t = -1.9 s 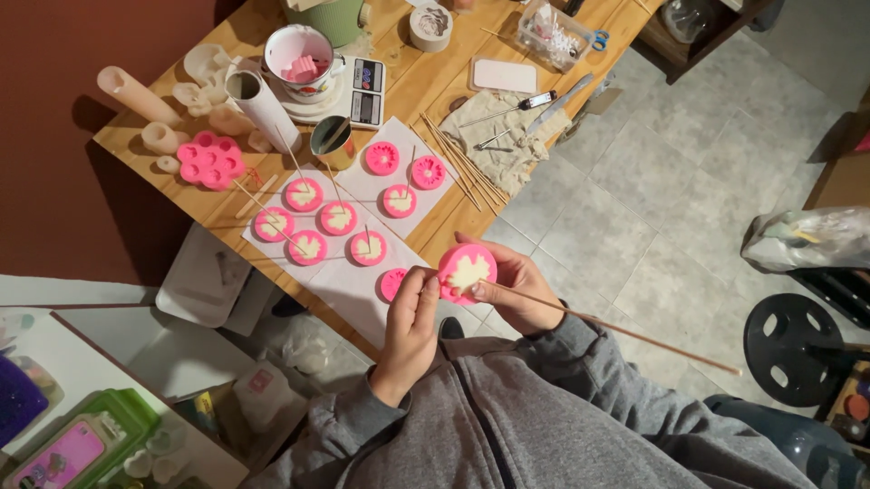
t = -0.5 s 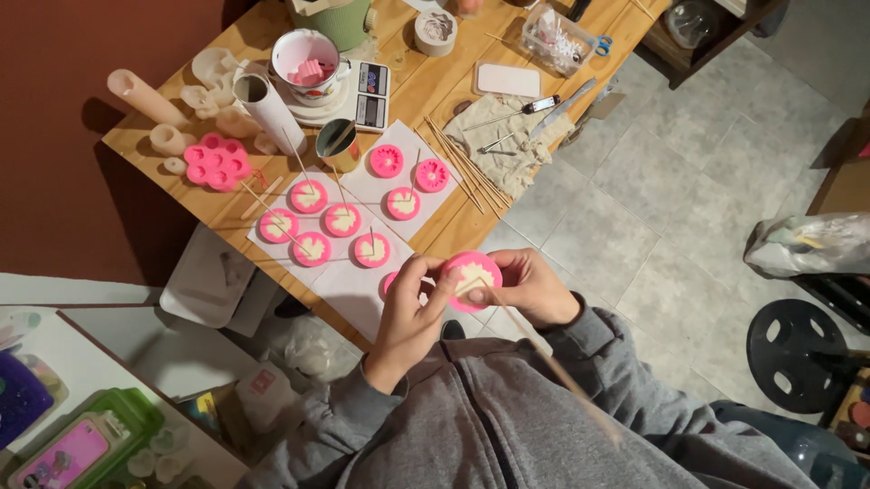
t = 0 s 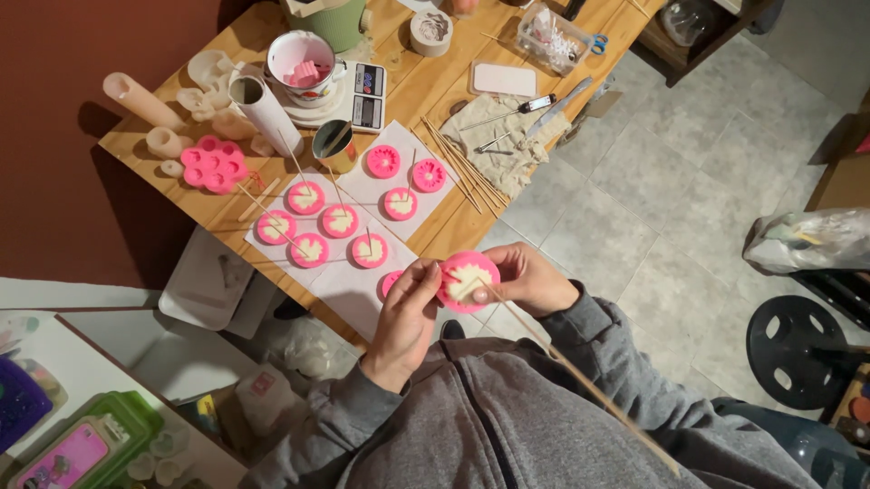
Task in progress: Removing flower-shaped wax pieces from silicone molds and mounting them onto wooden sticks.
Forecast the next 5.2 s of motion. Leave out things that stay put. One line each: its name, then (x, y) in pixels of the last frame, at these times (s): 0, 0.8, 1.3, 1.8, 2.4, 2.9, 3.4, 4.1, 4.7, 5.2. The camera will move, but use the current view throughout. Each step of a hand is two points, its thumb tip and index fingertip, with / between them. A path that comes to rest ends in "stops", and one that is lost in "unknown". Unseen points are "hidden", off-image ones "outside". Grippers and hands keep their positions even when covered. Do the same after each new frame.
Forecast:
round pink silicone mold: (468, 280) (469, 263) (471, 276) (469, 262) (464, 271) (470, 243) (471, 257) (470, 237) (470, 252) (462, 246)
wax flower on wooden stick: (469, 281) (473, 260) (474, 276) (470, 261) (467, 271) (473, 242) (472, 258) (475, 237) (472, 250) (462, 244)
left hand: (438, 263)/(447, 272) (458, 264)/(450, 258) (438, 257)/(450, 268) (450, 258)/(449, 257) (439, 244)/(440, 265) (448, 252)/(445, 248) (443, 241)/(451, 249) (462, 258)/(453, 250) (455, 245)/(453, 246) (435, 238)/(435, 250)
right hand: (471, 299)/(466, 275) (461, 272)/(464, 253) (471, 288)/(467, 263) (473, 266)/(470, 247) (476, 277)/(466, 255) (473, 262)/(470, 245) (477, 276)/(470, 252) (480, 250)/(471, 228) (468, 266)/(464, 239) (465, 265)/(474, 230)

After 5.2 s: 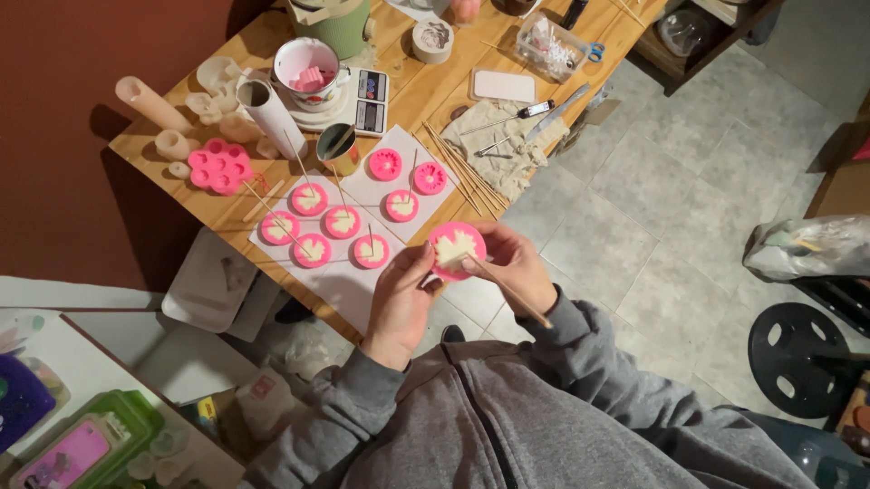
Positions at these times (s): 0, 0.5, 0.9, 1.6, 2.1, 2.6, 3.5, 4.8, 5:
round pink silicone mold: (455, 250) (445, 248) (447, 244) (444, 249) (440, 250) (437, 252) (356, 298) (367, 298) (367, 298)
wax flower on wooden stick: (455, 249) (452, 250) (456, 250) (459, 252) (458, 251) (457, 252) (473, 257) (528, 290) (534, 279)
left hand: (429, 243)/(430, 255) (432, 248)/(432, 253) (428, 250)/(433, 257) (416, 251)/(426, 266) (411, 249)/(425, 269) (407, 251)/(422, 264) (341, 295)/(335, 297) (541, 310)/(522, 253) (545, 295)/(537, 238)
right hand: (459, 269)/(467, 235) (438, 284)/(474, 231) (434, 280)/(471, 232) (434, 278)/(465, 233) (437, 278)/(464, 234) (440, 279)/(465, 233) (461, 290)/(479, 233) (559, 302)/(489, 286) (545, 313)/(519, 324)

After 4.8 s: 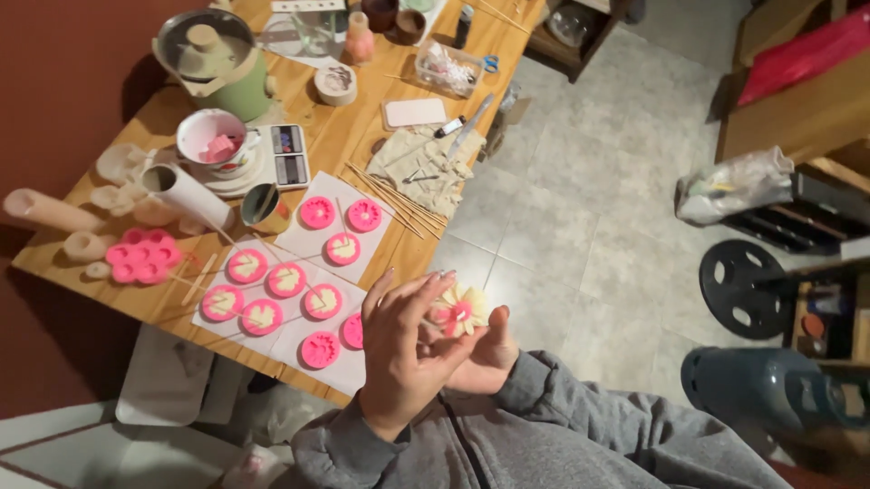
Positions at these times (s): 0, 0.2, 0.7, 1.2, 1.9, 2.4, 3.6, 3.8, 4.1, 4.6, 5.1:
wax flower on wooden stick: (459, 310) (468, 296) (610, 218) (632, 117) outside outside (447, 4) stops
left hand: (476, 327)/(437, 279) (480, 310)/(452, 260) (619, 244)/(592, 167) (653, 131)/(616, 70) (539, 27)/outside (506, 60)/(469, 42) (499, 48)/(468, 33) (499, 45)/(469, 31) (499, 42)/(471, 29) (498, 42)/(469, 25) (493, 45)/(462, 31)
right hand: (497, 313)/(429, 313) (493, 324)/(470, 341) (605, 247)/(603, 224) (625, 148)/(627, 136) outside (474, 13)/(475, 13) outside outside (483, 11)/(484, 12) (482, 13)/(482, 11) outside

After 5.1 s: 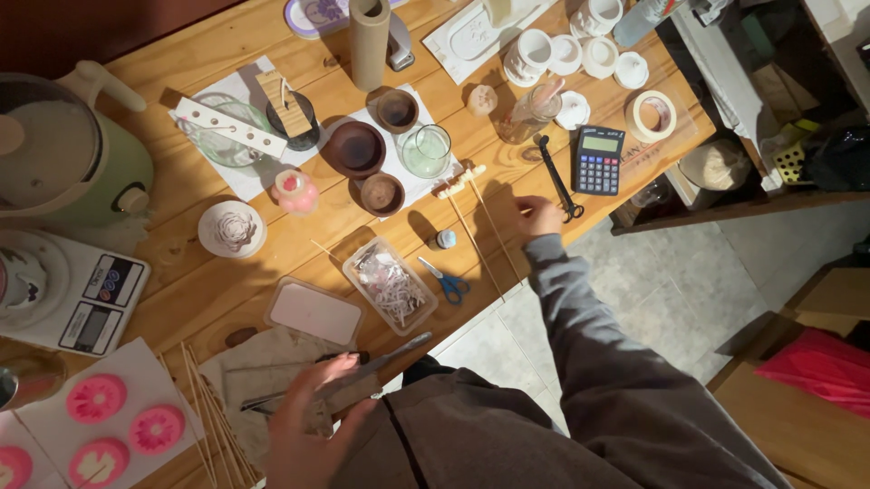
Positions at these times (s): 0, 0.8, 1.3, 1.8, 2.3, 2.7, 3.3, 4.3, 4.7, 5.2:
left hand: (374, 406)/(349, 360) outside outside outside outside outside outside outside outside outside
right hand: (516, 208)/(517, 202) (687, 356)/(661, 373) outside outside outside/(39, 461) outside outside outside outside outside

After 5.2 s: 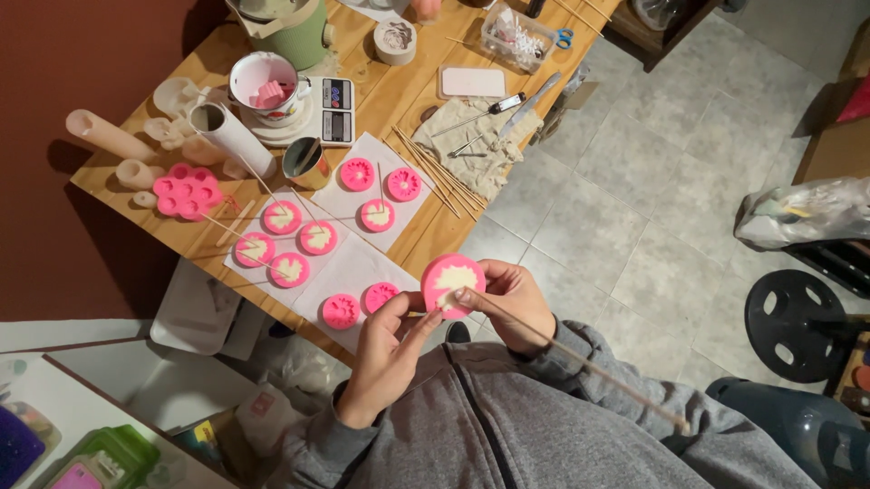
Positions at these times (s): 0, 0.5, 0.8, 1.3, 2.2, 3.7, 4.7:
round pink silicone mold with wax and stick: (453, 285) (461, 288) (463, 292) (459, 297) (457, 268) (464, 282) (468, 278)
left hand: (440, 317)/(442, 306) (444, 303)/(441, 294) (446, 302)/(437, 301) (426, 294)/(433, 294) (438, 281)/(442, 292) (445, 275)/(439, 292) (437, 276)/(442, 299)
right hand: (461, 297)/(459, 282) (448, 301)/(452, 281) (447, 301)/(452, 289) (448, 307)/(440, 290) (450, 281)/(450, 277) (453, 303)/(460, 290) (461, 295)/(460, 280)

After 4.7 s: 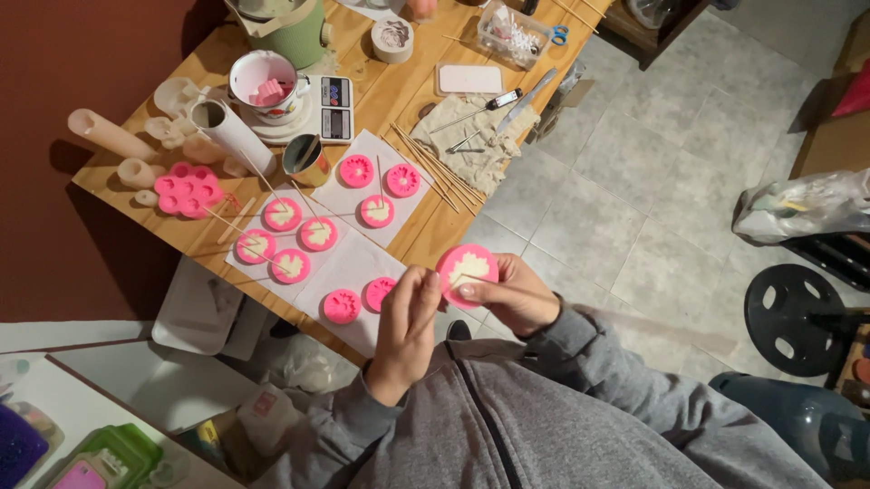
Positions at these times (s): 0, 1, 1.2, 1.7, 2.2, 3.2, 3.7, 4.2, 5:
round pink silicone mold with wax and stick: (468, 276) (459, 254) (463, 252) (460, 265) (459, 276) (444, 250) (462, 258) (465, 249) (469, 255)
left hand: (436, 274)/(442, 297) (434, 267)/(447, 283) (437, 269)/(447, 280) (429, 258)/(440, 283) (434, 261)/(438, 283) (421, 253)/(434, 262) (440, 257)/(439, 263) (451, 262)/(450, 268) (449, 267)/(451, 271)
right hand: (461, 293)/(460, 278) (457, 278)/(456, 258) (454, 276)/(457, 257) (459, 291)/(457, 265) (482, 280)/(464, 256) (471, 266)/(452, 248) (476, 273)/(470, 254) (454, 261)/(460, 261) (460, 271)/(469, 270)

